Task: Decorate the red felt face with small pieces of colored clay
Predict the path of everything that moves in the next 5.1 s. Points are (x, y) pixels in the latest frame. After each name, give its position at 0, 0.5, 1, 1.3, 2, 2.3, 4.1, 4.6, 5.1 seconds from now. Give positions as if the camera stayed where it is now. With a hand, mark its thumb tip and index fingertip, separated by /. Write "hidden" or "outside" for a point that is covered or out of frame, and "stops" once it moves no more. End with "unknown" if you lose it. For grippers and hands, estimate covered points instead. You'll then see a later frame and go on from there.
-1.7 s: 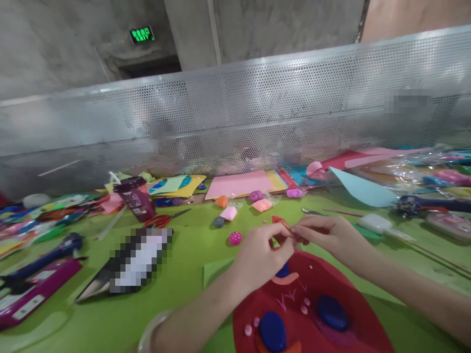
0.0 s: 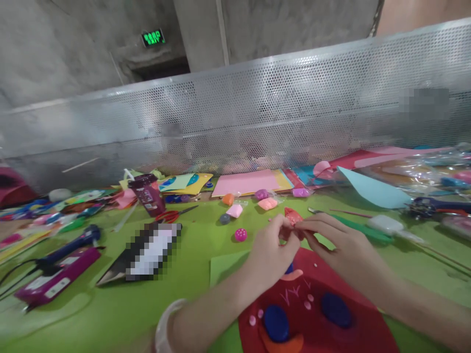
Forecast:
red clay in clear wrapper: (293, 217) (292, 220) (290, 219) (289, 213) (289, 227) (279, 224) (261, 229) (260, 236) (262, 234)
thin pink sculpting tool: hidden hidden hidden hidden (314, 227) hidden (298, 226) (297, 239) (312, 253)
left hand: (296, 235)/(297, 236) (300, 232)/(301, 236) (294, 229)/(302, 235) (296, 232)/(298, 238) (296, 232)/(289, 212) (296, 229)/(283, 208) (278, 238)/(283, 234) (278, 245)/(284, 239) (280, 249)/(290, 234)
right hand: (310, 235)/(295, 233) (308, 231)/(301, 217) (307, 233)/(295, 218) (306, 221)/(299, 197) (312, 207)/(307, 196) unknown

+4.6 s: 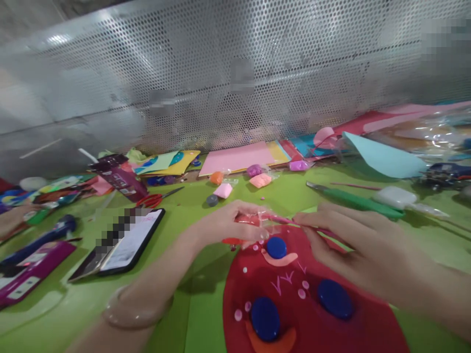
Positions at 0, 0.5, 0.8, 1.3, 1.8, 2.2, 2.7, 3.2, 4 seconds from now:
red clay in clear wrapper: (248, 220) (249, 220) (254, 233) (252, 221) (263, 218) (259, 219) (264, 209) (246, 202) (265, 209)
thin pink sculpting tool: (294, 224) (312, 239) (312, 250) (296, 214) (293, 210) (281, 213) (290, 216) (305, 193) (285, 214)
left hand: (270, 232)/(278, 222) (272, 237)/(285, 215) (277, 253)/(290, 236) (275, 245)/(282, 223) (279, 240)/(284, 220) (280, 232)/(275, 230) (293, 242)/(289, 227) (270, 219)/(263, 200) (266, 192)/(279, 198)
right hand: (313, 228)/(297, 227) (307, 238)/(292, 239) (301, 250)/(289, 258) (310, 212)/(302, 225) (301, 209)/(296, 223) (285, 213)/(280, 224) (308, 217)/(302, 227) (302, 191)/(301, 194) (285, 202)/(286, 203)

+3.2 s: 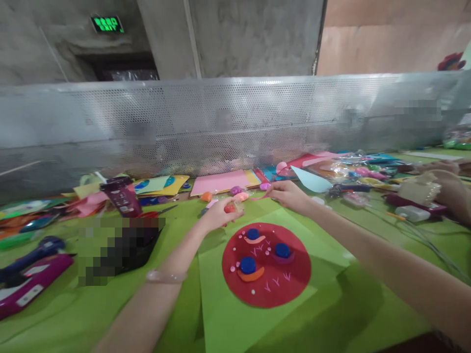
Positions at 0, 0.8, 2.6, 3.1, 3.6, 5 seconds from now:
red clay in clear wrapper: (231, 208) (243, 212) (260, 201) (260, 201) (260, 201) hidden
thin pink sculpting tool: (263, 197) (254, 207) (271, 204) (271, 204) hidden hidden
pink dotted bottle cap: hidden hidden (221, 216) (229, 198) (245, 195) (252, 194)
green and black utility knife: (288, 200) (288, 200) (281, 200) (289, 175) (282, 208) (285, 222)
left hand: (247, 212)/(242, 205) (244, 197)/(251, 203) (222, 222)/(222, 215) (234, 202)/(235, 193) (248, 202)/(250, 191) (256, 197)/(254, 188)
right hand: (262, 196)/(263, 199) (253, 200)/(254, 203) (282, 198)/(283, 194) (284, 182)/(281, 183) (264, 187)/(265, 191) (264, 199)/(270, 213)

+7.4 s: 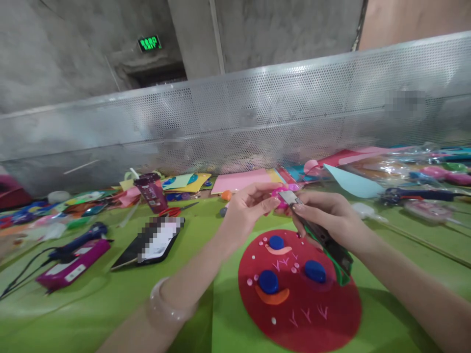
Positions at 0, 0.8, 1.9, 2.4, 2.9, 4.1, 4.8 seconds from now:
pink dotted bottle cap: (280, 199) (280, 201) (271, 216) (268, 203) (273, 208) (277, 211) (245, 210)
green and black utility knife: (322, 238) (321, 240) (309, 225) (313, 228) (312, 230) (310, 224) (303, 220)
left hand: (280, 202)/(279, 191) (283, 202)/(280, 191) (272, 211)/(271, 207) (277, 207)/(269, 198) (278, 213)/(269, 203) (285, 215)/(280, 206) (258, 220)/(256, 214)
right hand: (294, 210)/(303, 229) (292, 209)/(301, 228) (293, 189)/(286, 192) (280, 207)/(282, 211) (283, 216)/(282, 218) (290, 216)/(290, 216) (298, 223)/(301, 224)

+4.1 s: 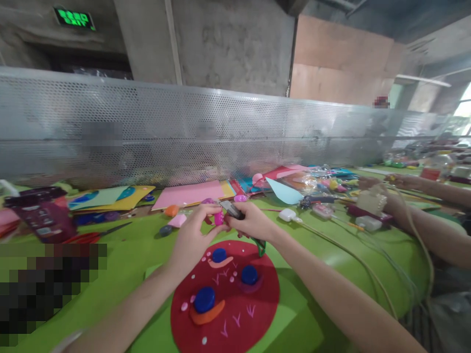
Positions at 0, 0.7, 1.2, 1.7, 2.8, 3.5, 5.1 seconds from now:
pink dotted bottle cap: (218, 218) (189, 219) (166, 211) (193, 225) (200, 229) (205, 229) hidden
green and black utility knife: (246, 226) (245, 223) hidden hidden (262, 224) (257, 227) hidden
left hand: (225, 220)/(221, 212) (202, 228)/(202, 222) (177, 217)/(176, 210) (198, 231)/(198, 226) (205, 236)/(209, 229) (206, 231)/(211, 225) (181, 241)/(190, 232)
right hand: (229, 220)/(230, 221) (241, 226)/(244, 227) unknown

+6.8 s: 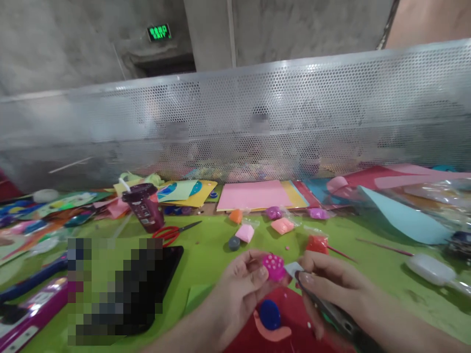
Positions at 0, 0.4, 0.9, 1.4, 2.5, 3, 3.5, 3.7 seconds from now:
pink dotted bottle cap: (274, 267) (286, 283) (289, 293) (291, 296) (288, 296) (295, 289) stops
green and black utility knife: (339, 317) (359, 336) (358, 352) outside outside outside outside outside
left hand: (272, 273)/(269, 257) (287, 293)/(288, 273) (287, 297)/(290, 275) (292, 302)/(292, 281) (289, 293)/(287, 273) (301, 295)/(301, 273) (298, 293)/(298, 273) (295, 297)/(298, 273)
right hand: (298, 272)/(310, 291) (308, 273)/(316, 290) (307, 292)/(317, 311) (305, 290)/(311, 311) (315, 294)/(320, 319) (311, 294)/(318, 318) (309, 294)/(315, 316) (315, 290)/(317, 315)

